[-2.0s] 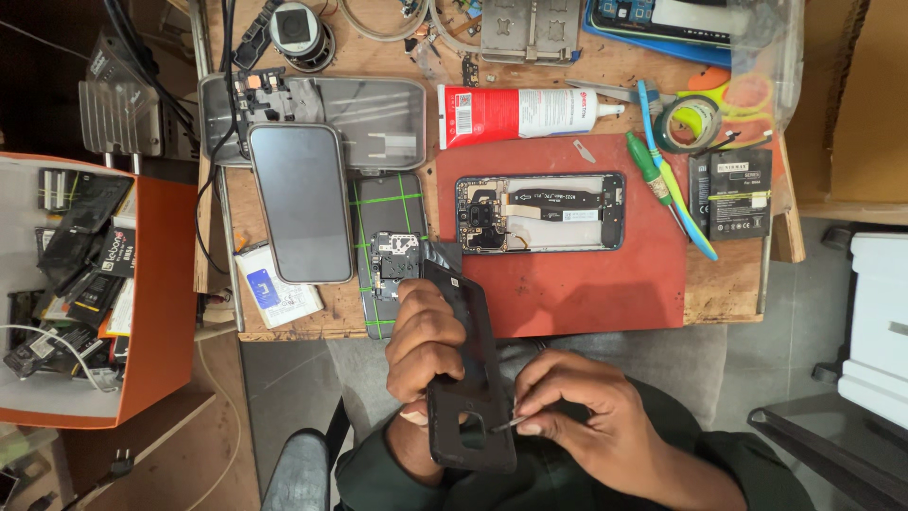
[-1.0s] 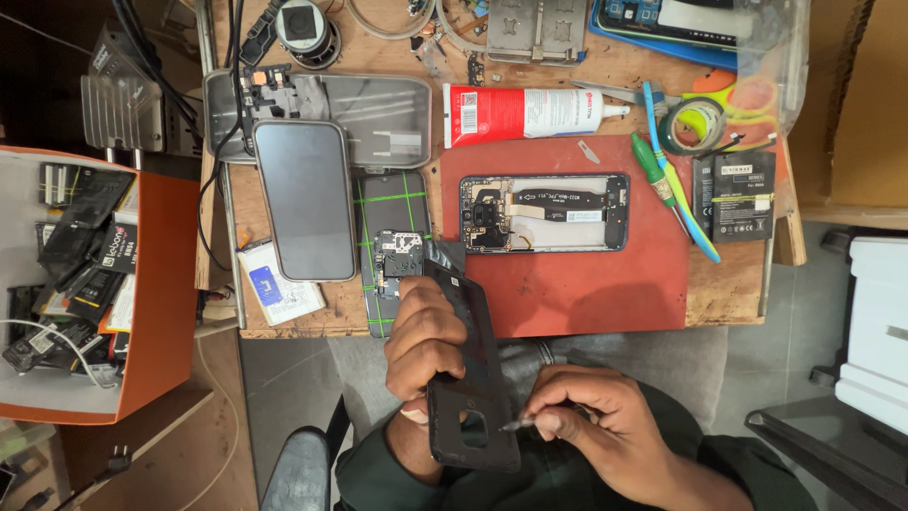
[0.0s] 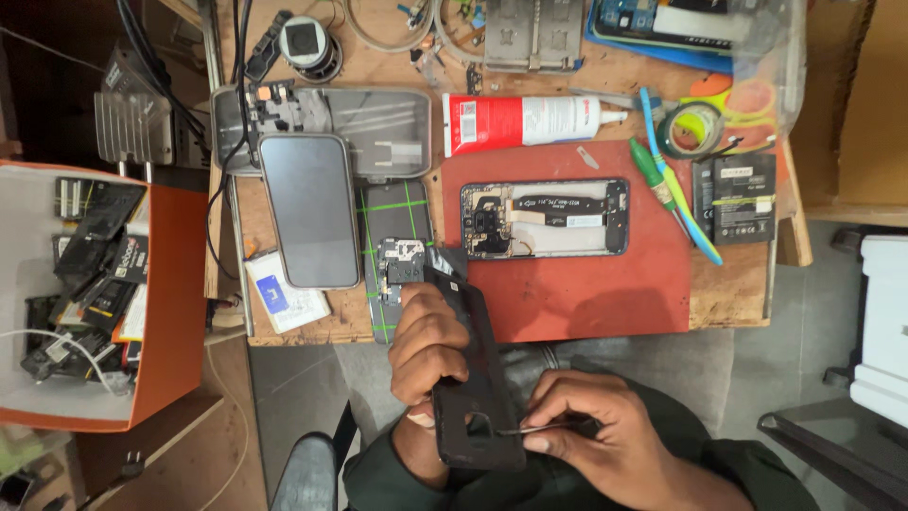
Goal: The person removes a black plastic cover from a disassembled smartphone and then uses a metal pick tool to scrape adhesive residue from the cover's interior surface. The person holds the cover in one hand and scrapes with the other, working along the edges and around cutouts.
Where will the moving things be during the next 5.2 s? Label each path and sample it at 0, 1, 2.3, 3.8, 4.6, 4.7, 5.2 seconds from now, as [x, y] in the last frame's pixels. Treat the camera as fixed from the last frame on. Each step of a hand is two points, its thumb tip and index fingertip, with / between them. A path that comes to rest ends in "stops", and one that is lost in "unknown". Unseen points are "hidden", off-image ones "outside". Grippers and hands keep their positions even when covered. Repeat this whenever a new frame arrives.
black plastic phone back cover: [475, 375] [464, 373] [468, 373] [576, 318] [525, 287] [523, 285] [518, 279]
thin metal pick tool: [539, 427] [522, 433] [538, 433] [607, 366] [568, 358] [569, 357] [573, 346]
left hand: [423, 422]/[461, 364] [442, 419]/[454, 368] [414, 425]/[456, 367] [514, 308]/[552, 246] [480, 270]/[579, 264] [472, 276]/[563, 258] [473, 263]/[567, 255]
right hand: [529, 443]/[536, 430] [532, 433]/[521, 429] [530, 443]/[532, 432] [606, 376]/[603, 359] [591, 363]/[585, 350] [593, 363]/[575, 345] [583, 345]/[584, 336]

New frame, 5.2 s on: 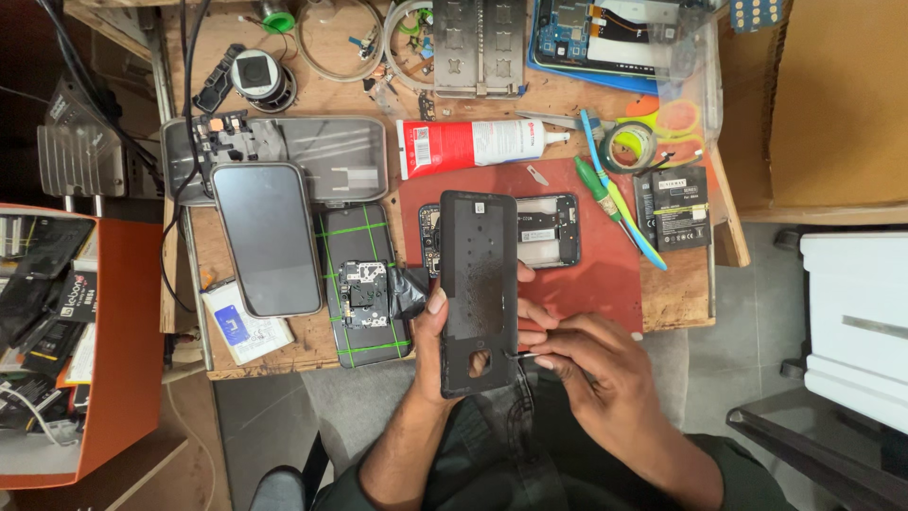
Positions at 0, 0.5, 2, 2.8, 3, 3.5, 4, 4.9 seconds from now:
black plastic phone back cover: [478, 294] [480, 296] [471, 295] [464, 293] [460, 290] [460, 292] [458, 292] [442, 294]
left hand: [432, 280]/[524, 268] [442, 299]/[500, 261] [434, 300]/[487, 251] [423, 304]/[485, 259] [422, 301]/[484, 263] [416, 304]/[489, 261] [414, 307]/[481, 269] [410, 323]/[455, 241]
right hand: [546, 354]/[546, 344] [541, 364]/[544, 357] [541, 356]/[529, 348] [532, 366]/[534, 346] [529, 363]/[538, 348] [523, 376]/[529, 348] [537, 361]/[526, 349] [526, 369]/[541, 351]

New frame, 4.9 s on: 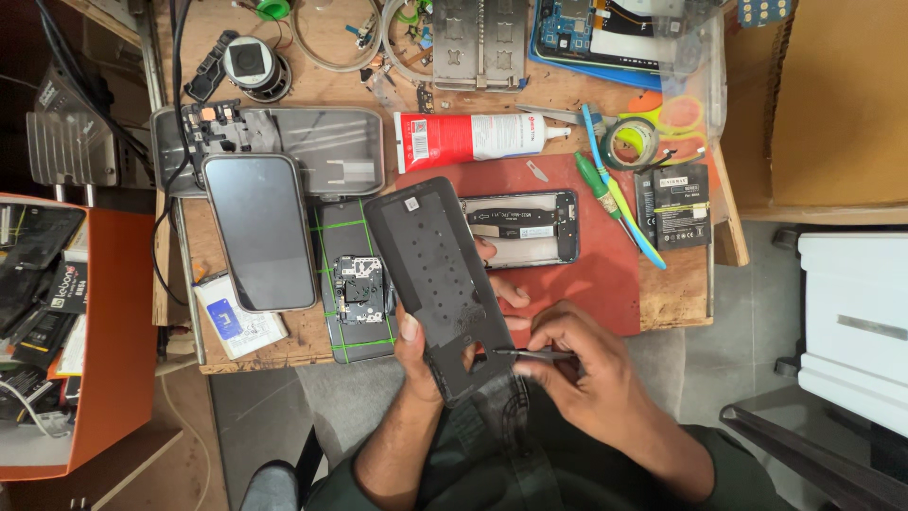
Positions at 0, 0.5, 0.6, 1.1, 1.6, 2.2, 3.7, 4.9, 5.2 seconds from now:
black plastic phone back cover: [440, 288] [433, 293] [431, 291] [432, 296] [431, 307] [432, 306] [439, 297] stops
thin metal pick tool: [533, 355] [534, 344] [535, 340] [542, 336] [547, 331] [541, 337] [550, 335] [548, 326] [549, 347]
left hand: [407, 318]/[454, 235] [432, 347]/[452, 238] [433, 344]/[450, 238] [445, 364]/[441, 241] [460, 385]/[419, 228] [466, 382]/[417, 228] [458, 375]/[462, 262] [458, 376]/[434, 226] [464, 375]/[432, 226]
right hand: [524, 365]/[540, 346] [540, 340]/[536, 336] [542, 342]/[537, 337] [544, 341]/[537, 329] [549, 334]/[550, 329] [544, 339]/[541, 330] [538, 339]/[542, 321] [558, 330]/[542, 317] [535, 347]/[537, 337]

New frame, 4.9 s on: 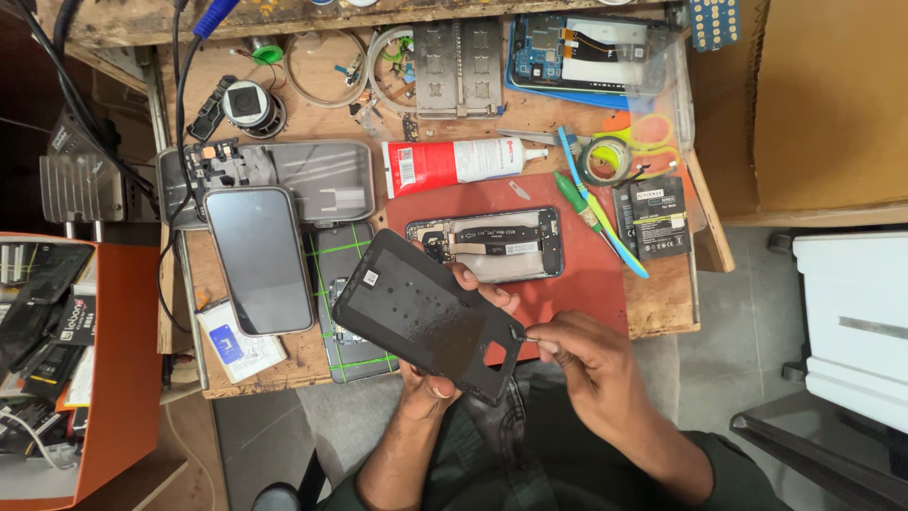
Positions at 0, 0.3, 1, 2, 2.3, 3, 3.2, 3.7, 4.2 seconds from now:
black plastic phone back cover: [428, 315] [430, 316] [403, 310] [410, 306] [412, 306] [398, 297] [408, 297] stops
thin metal pick tool: [539, 339] [541, 359] [566, 328] hidden hidden [548, 381] [538, 366] [522, 355] [519, 360]
small black adhesive strip: hidden hidden [556, 323] [626, 276] [618, 287] [617, 279] stops
left hand: [446, 389]/[423, 248] [452, 388]/[420, 248] [430, 375]/[398, 242] [435, 375]/[434, 293] [436, 368]/[438, 301] [363, 337]/[415, 237] [370, 329]/[424, 237] [380, 333]/[437, 251] [381, 334]/[435, 244]
right hand: [550, 342]/[533, 330] [528, 360]/[529, 351] [567, 332]/[551, 330] [632, 291]/[619, 279] [623, 291]/[618, 299] [560, 397]/[543, 366] [555, 373]/[539, 346] [551, 371]/[523, 348] [546, 378]/[514, 352]

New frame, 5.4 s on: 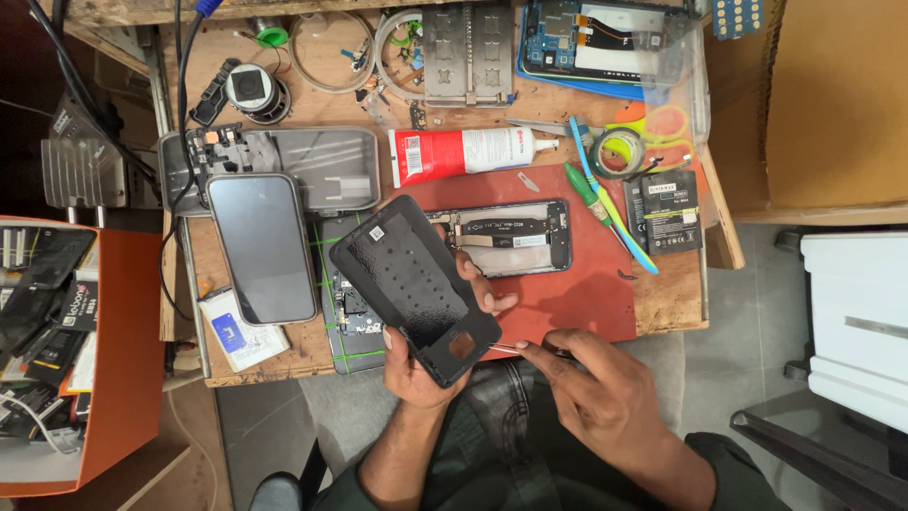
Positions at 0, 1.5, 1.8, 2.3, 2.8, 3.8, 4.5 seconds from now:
black plastic phone back cover: [414, 291] [418, 295] [428, 296] stops
thin metal pick tool: [528, 352] [538, 356] [534, 342] [538, 337] [545, 332] [542, 336] [549, 342]
left hand: [385, 335]/[441, 253] [388, 341]/[449, 273] [407, 343]/[472, 277] [423, 355]/[449, 245] [444, 354]/[445, 230] stops
right hand: [554, 371]/[527, 344] [534, 356]/[531, 338] [540, 344]/[535, 331] [554, 342]/[543, 329] [557, 333]/[548, 326] [552, 341]/[540, 325] [547, 343]/[545, 326]

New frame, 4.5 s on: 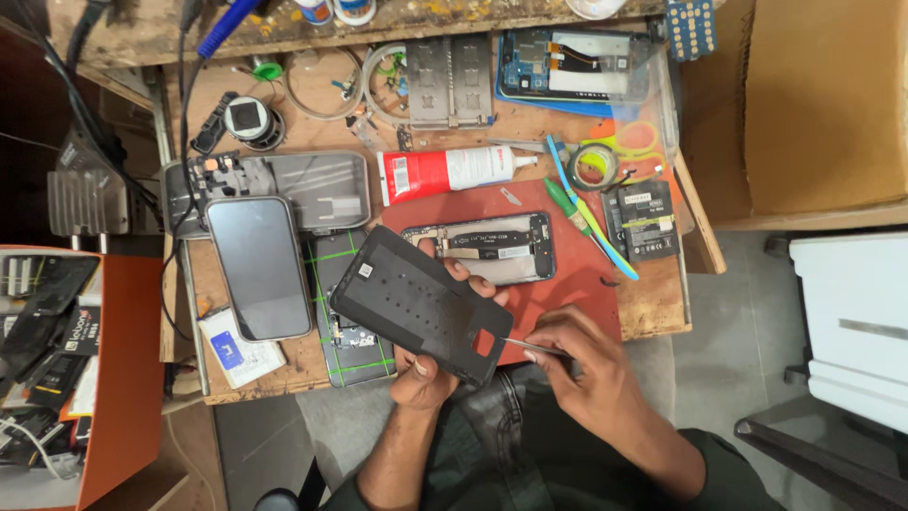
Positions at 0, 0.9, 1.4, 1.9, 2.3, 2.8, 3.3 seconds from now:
right hand: [537, 351]/[535, 333] [525, 359]/[524, 344] [522, 365]/[524, 352] [518, 366]/[526, 353] [519, 362]/[517, 348] [526, 349]/[520, 347] [535, 347]/[528, 344]

